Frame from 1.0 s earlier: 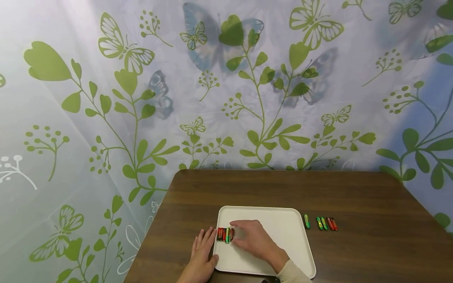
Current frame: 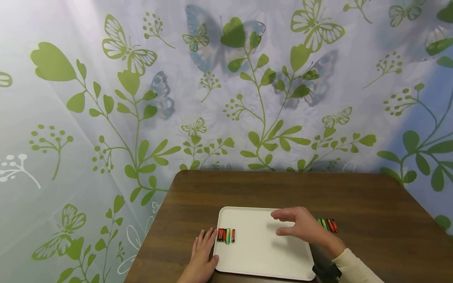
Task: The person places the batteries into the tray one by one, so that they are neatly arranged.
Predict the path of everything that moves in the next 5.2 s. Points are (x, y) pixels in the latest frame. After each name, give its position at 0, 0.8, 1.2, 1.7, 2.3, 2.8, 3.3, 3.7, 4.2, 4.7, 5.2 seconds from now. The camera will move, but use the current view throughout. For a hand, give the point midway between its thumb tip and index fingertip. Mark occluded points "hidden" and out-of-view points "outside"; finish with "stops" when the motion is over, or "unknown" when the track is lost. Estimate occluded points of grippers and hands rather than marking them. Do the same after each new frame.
red and black battery: (334, 226) (334, 226) (334, 226) (334, 226) (336, 226) (318, 224) (283, 225) (261, 226) (243, 231) (237, 234) (234, 235)
right hand: (277, 225) (318, 224) (335, 225) (334, 227) (336, 227) (319, 224) (285, 226) (263, 228) (244, 232) (237, 235) (235, 236)

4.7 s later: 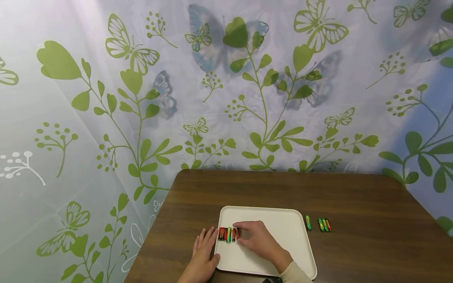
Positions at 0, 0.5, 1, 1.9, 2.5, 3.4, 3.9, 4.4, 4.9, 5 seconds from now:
orange and black battery: (328, 225) (328, 225) (328, 225) (328, 225) (328, 225) (328, 225) (331, 225) (314, 224) (288, 225) (284, 225)
right hand: (238, 235) (236, 236) (244, 232) (282, 224) (318, 222) (329, 225) (330, 227) (315, 224) (290, 226) (285, 226)

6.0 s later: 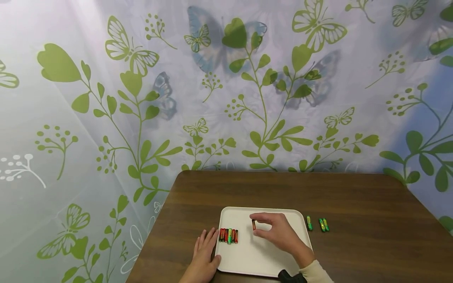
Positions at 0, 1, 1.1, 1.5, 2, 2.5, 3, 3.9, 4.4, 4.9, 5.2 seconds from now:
orange and black battery: (254, 225) (240, 234) stops
right hand: (255, 227) (240, 236) (240, 237) (238, 237) (253, 229) (275, 220) (301, 219) (326, 225) (326, 226) (328, 227) (325, 224)

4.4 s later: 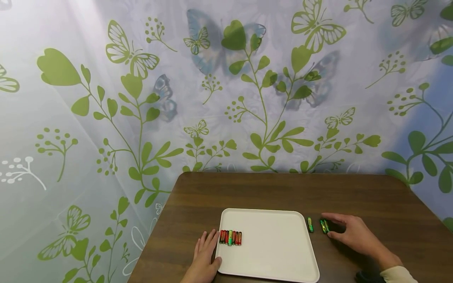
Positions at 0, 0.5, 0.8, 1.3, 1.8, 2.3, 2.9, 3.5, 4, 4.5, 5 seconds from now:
green and yellow battery: (327, 226) (329, 226) (326, 224) (300, 224) (275, 225) (256, 230) (245, 237) stops
right hand: (327, 227) (330, 228) (327, 225) (302, 223) (278, 226) (258, 232) (245, 239) (245, 238) (267, 228) (288, 220) (306, 220)

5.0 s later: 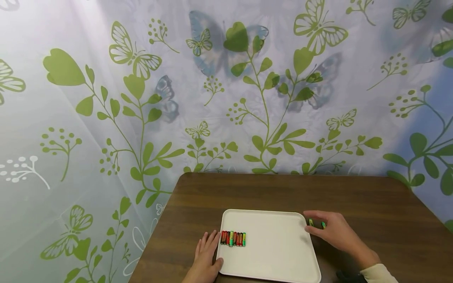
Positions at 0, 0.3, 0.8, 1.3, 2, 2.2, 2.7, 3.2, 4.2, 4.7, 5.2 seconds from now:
green and yellow battery: (324, 225) (324, 225) (324, 225) (325, 228) (318, 222) (308, 221) (275, 225) (258, 232) (247, 239) stops
right hand: (308, 221) (318, 222) (325, 228) (326, 229) (319, 222) (310, 221) (277, 225) (260, 233) (248, 241) (256, 236) (271, 230)

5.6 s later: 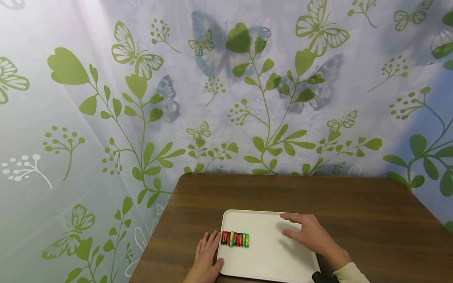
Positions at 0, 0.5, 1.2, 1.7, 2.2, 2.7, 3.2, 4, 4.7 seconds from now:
green and yellow battery: (312, 226) (312, 226) (312, 226) (312, 227) (314, 227) (302, 223) (283, 226) (258, 234) (251, 239)
right hand: (285, 225) (304, 223) (315, 225) (313, 227) (315, 225) (304, 221) (285, 225) (260, 236) (252, 241)

